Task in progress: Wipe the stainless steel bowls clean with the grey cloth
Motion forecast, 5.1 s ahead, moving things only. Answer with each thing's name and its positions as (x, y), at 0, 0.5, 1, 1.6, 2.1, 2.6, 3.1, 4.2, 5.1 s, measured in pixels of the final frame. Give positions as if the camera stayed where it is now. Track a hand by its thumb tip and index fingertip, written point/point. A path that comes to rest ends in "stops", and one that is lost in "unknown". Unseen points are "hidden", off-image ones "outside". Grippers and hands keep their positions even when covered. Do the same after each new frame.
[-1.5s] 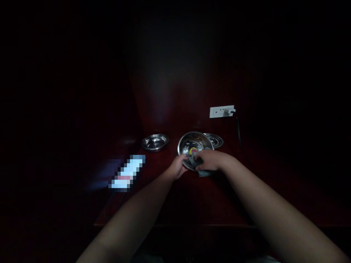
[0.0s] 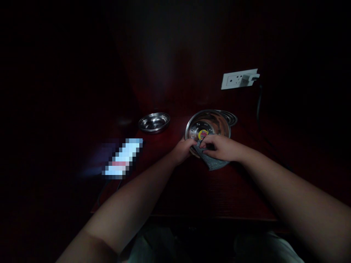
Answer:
grey cloth: (212, 159) (213, 159) (213, 159) (215, 160) (213, 160) (216, 159) (217, 161) (217, 161) (212, 140)
right hand: (205, 152)/(200, 150) (204, 152)/(201, 151) (205, 151)/(203, 152) (204, 150)/(205, 151) (204, 150)/(202, 150) (208, 149)/(205, 148) (208, 150)/(207, 150) (208, 151)/(208, 152) (208, 143)/(208, 140)

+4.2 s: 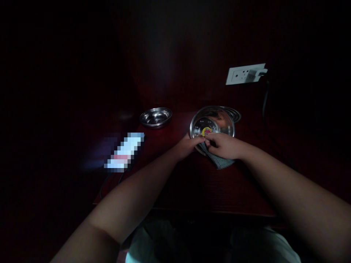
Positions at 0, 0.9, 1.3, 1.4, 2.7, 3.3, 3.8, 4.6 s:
grey cloth: (218, 158) (215, 137) (214, 129) (213, 129) (212, 149) (215, 154) (212, 157) (212, 154)
left hand: (207, 140)/(209, 137) (205, 143)/(208, 133) (203, 143)/(206, 132) (203, 143)/(205, 132) (202, 144)/(208, 136) (204, 138)/(206, 134) (200, 135)/(203, 135) (207, 141)/(204, 128)
right hand: (210, 147)/(210, 148) (210, 140)/(210, 137) (208, 142)/(205, 124) (208, 144)/(204, 124) (205, 149)/(206, 150) (201, 149)/(200, 150) (200, 152)/(204, 153) (201, 147)/(201, 149)

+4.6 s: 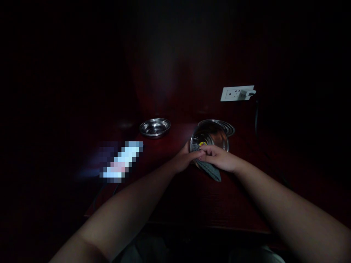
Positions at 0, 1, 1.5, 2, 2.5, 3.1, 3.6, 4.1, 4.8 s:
grey cloth: (208, 166) (207, 145) (210, 151) (210, 163) (207, 162) (208, 163) (207, 163) stops
left hand: (204, 153)/(201, 140) (203, 154)/(203, 141) (203, 154)/(203, 142) (203, 152)/(203, 145) (203, 151)/(204, 146) (203, 151)/(204, 142) (204, 150)/(204, 143) (208, 158)/(207, 146) (206, 155)/(206, 143)
right hand: (198, 158)/(198, 160) (207, 151)/(208, 151) (208, 158)/(208, 157) (203, 162)/(201, 161) (199, 159)/(197, 157) (202, 161)/(194, 157) (201, 161)/(195, 157) (201, 161)/(202, 162) (202, 161)/(202, 160)

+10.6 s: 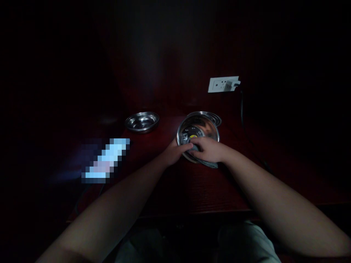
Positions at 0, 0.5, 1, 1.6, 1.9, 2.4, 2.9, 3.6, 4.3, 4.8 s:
grey cloth: (201, 157) (201, 157) (200, 154) (200, 156) (201, 158) (201, 157) (200, 157) (201, 157) (197, 150) (195, 151)

